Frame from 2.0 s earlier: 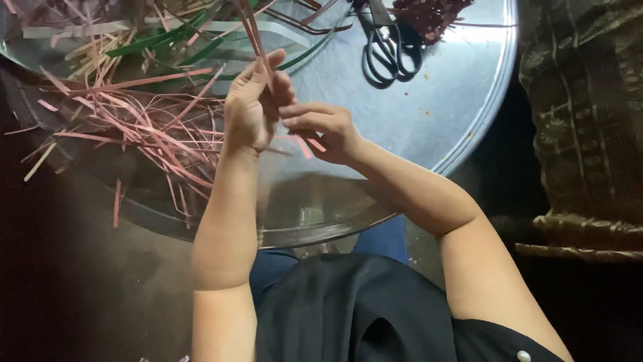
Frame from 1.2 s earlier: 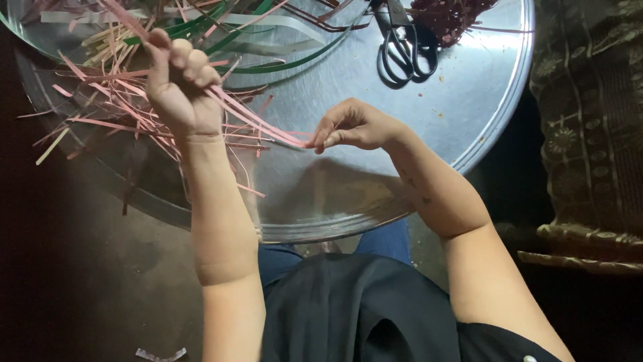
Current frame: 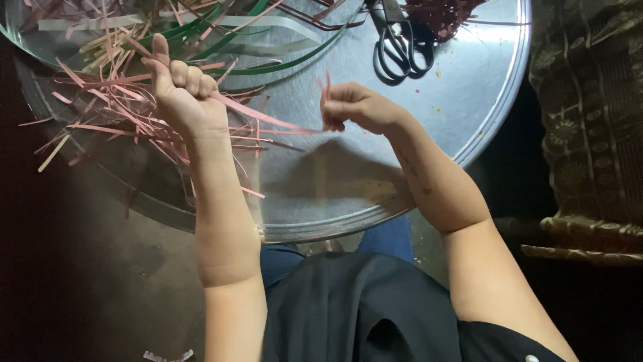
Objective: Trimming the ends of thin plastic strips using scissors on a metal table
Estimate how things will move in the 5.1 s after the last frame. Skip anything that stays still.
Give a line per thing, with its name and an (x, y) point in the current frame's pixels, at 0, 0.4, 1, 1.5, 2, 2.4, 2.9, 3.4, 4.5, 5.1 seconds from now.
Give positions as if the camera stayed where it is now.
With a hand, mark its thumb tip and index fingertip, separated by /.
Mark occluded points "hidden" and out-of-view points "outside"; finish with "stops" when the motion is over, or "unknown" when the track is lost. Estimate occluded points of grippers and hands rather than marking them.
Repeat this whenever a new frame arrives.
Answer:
large dark-handled scissors: (394, 21) (394, 21) (394, 21) (395, 21) (395, 15) (299, 99) (303, 100) (311, 89) (308, 105) (309, 99)
bunch of thin pink plastic strips: (233, 105) (246, 121) (252, 124) (294, 162) (279, 144) (257, 139) (255, 134) (266, 144) (259, 150) (261, 150)
left hand: (144, 60)/(159, 35) (162, 57)/(178, 53) (155, 54)/(164, 47) (265, 51)/(279, 60) (239, 47)/(248, 53) (201, 46)/(211, 35) (199, 46)/(215, 75) (258, 61)/(259, 45) (257, 63)/(251, 85) (252, 59)/(264, 68)
right hand: (324, 107)/(329, 122) (326, 160)/(328, 167) (354, 143)/(328, 134) (396, 49)/(403, 32) (378, 42)/(407, 22) (324, 131)/(315, 114) (358, 123)/(318, 127) (340, 117)/(314, 104) (328, 123)/(317, 144) (325, 124)/(321, 137)

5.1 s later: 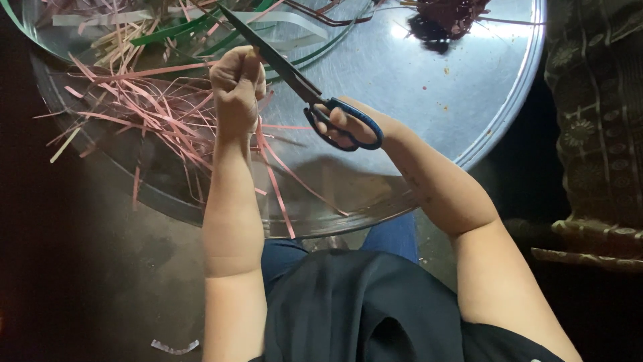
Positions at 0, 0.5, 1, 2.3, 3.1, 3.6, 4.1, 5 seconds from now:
large dark-handled scissors: (311, 96) (370, 30) (394, 19) outside outside outside (399, 3) (436, 9)
left hand: (256, 55)/(268, 64) (195, 45)/(216, 46) (27, 87)/outside (323, 8)/outside (326, 12)/(319, 10) unknown
right hand: (328, 121)/(324, 135) (384, 52)/(354, 65) (406, 21)/(374, 40) (396, 28)/(415, 16) (393, 35)/(407, 29) (394, 32)/(410, 32) (390, 33)/(402, 27) (395, 28)/(400, 20)

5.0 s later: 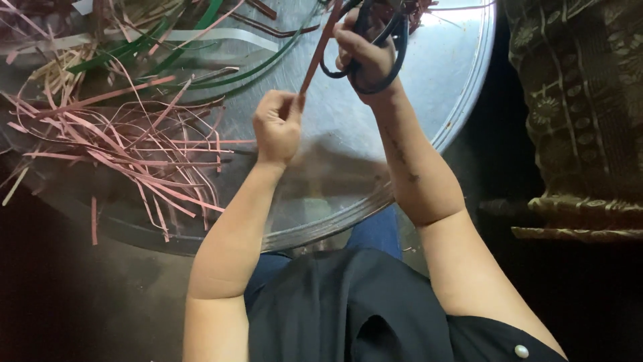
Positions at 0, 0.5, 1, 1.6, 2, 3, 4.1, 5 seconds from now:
large dark-handled scissors: (376, 14) (341, 34) (299, 46) (251, 103) (239, 117) (247, 116) (241, 110) (256, 114)
wide reddish-pink plastic strip: (325, 40) (300, 45) (141, 60) (108, 7) (84, 21) (116, 28) (120, 28) (126, 29)
left hand: (302, 95)/(301, 106) (309, 105)/(315, 107) (141, 46)/(161, 54) (127, 16)/(156, 48) (121, 46)/(128, 43) (148, 53)/(136, 31) (151, 58)/(137, 34) (146, 57)/(133, 34)
right hand: (338, 36)/(343, 27) (295, 66)/(317, 52) (277, 110)/(286, 83) (265, 150)/(254, 122) (267, 163)/(250, 136) (269, 162)/(254, 133) (267, 151)/(267, 135) (258, 146)/(272, 133)

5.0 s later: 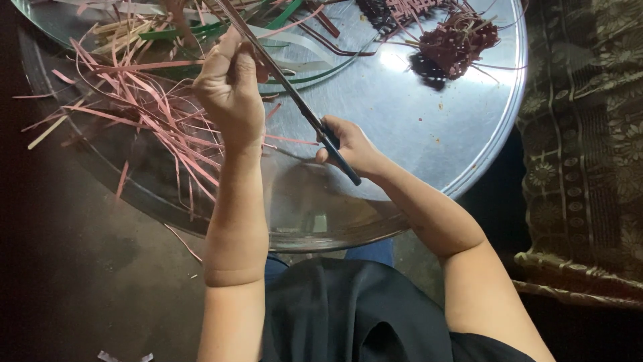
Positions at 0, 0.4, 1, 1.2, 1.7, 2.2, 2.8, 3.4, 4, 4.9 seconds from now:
large dark-handled scissors: (315, 123) (314, 121) (302, 130) (297, 130) (302, 127) stops
wide reddish-pink plastic strip: (236, 22) (235, 21) (187, 31) (171, 38) (192, 30) (197, 34) (192, 38) (178, 57) (193, 41) (186, 42)
left hand: (244, 50)/(241, 28) (242, 49)/(241, 33) (177, 33)/(187, 18) (149, 41)/(151, 17) (208, 37)/(214, 52) (206, 36)/(216, 62) (200, 40)/(210, 54) (159, 38)/(127, 18) (202, 35)/(151, 12) (194, 34)/(150, 11)
right hand: (315, 152)/(321, 143) (314, 150)/(324, 142) (318, 162)/(320, 155) (320, 164)/(319, 159) (328, 159)/(314, 154) (325, 162)/(313, 157) (317, 164)/(314, 158) (332, 164)/(325, 160) (329, 161)/(316, 150) (323, 163)/(319, 154)

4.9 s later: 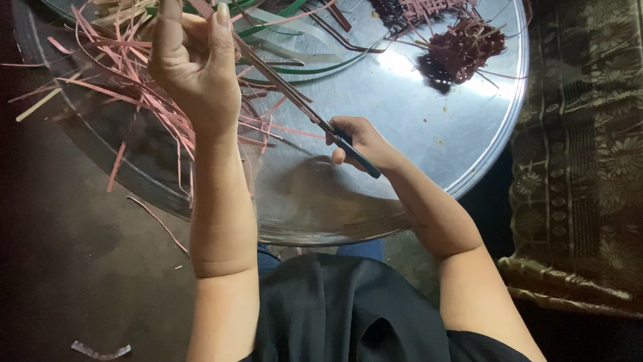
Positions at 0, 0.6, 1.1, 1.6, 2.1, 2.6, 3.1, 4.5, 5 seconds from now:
wide reddish-pink plastic strip: (211, 16) (201, 31) (208, 33) (234, 32) (233, 35) (234, 35) (218, 39) (239, 37) (226, 40)
left hand: (219, 8)/outside (160, 12)/outside (185, 7)/outside (228, 18)/outside (221, 15)/outside (220, 14)/outside (203, 9)/outside (225, 14)/outside (206, 8)/(200, 3)
right hand: (339, 154)/(330, 146) (345, 152)/(344, 148) (351, 149)/(342, 147) (355, 154)/(334, 142) (352, 154)/(336, 146) (346, 152)/(337, 146) (345, 153)/(336, 146) (340, 157)/(332, 149) (338, 155)/(329, 150)

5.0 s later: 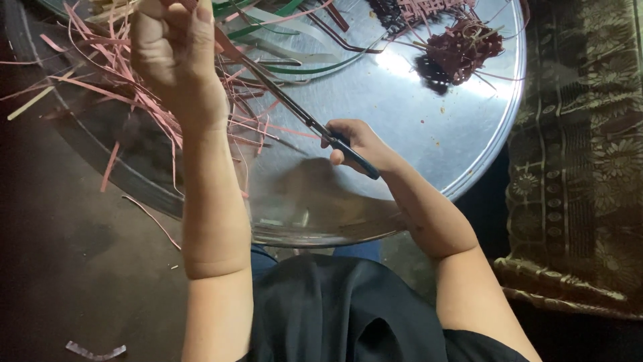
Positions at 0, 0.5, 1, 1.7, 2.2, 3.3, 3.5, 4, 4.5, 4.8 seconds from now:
wide reddish-pink plastic strip: (220, 38) (246, 32) (239, 37) (199, 42) (234, 39) (222, 46) (196, 47) (238, 40) (234, 42) (230, 44)
left hand: (200, 5)/outside (236, 20)/(222, 15) (226, 22)/(212, 13) (155, 8)/(167, 18) (216, 13)/(217, 49) (199, 19)/(210, 39) (165, 13)/(170, 13) (226, 21)/(222, 20) (218, 24)/(211, 17) (213, 25)/(211, 37)
right hand: (334, 155)/(325, 150) (347, 154)/(325, 144) (336, 154)/(327, 149) (332, 160)/(328, 155) (346, 157)/(325, 146) (336, 159)/(329, 152) (337, 161)/(329, 155) (349, 163)/(323, 147) (343, 162)/(327, 150) (339, 162)/(327, 152)

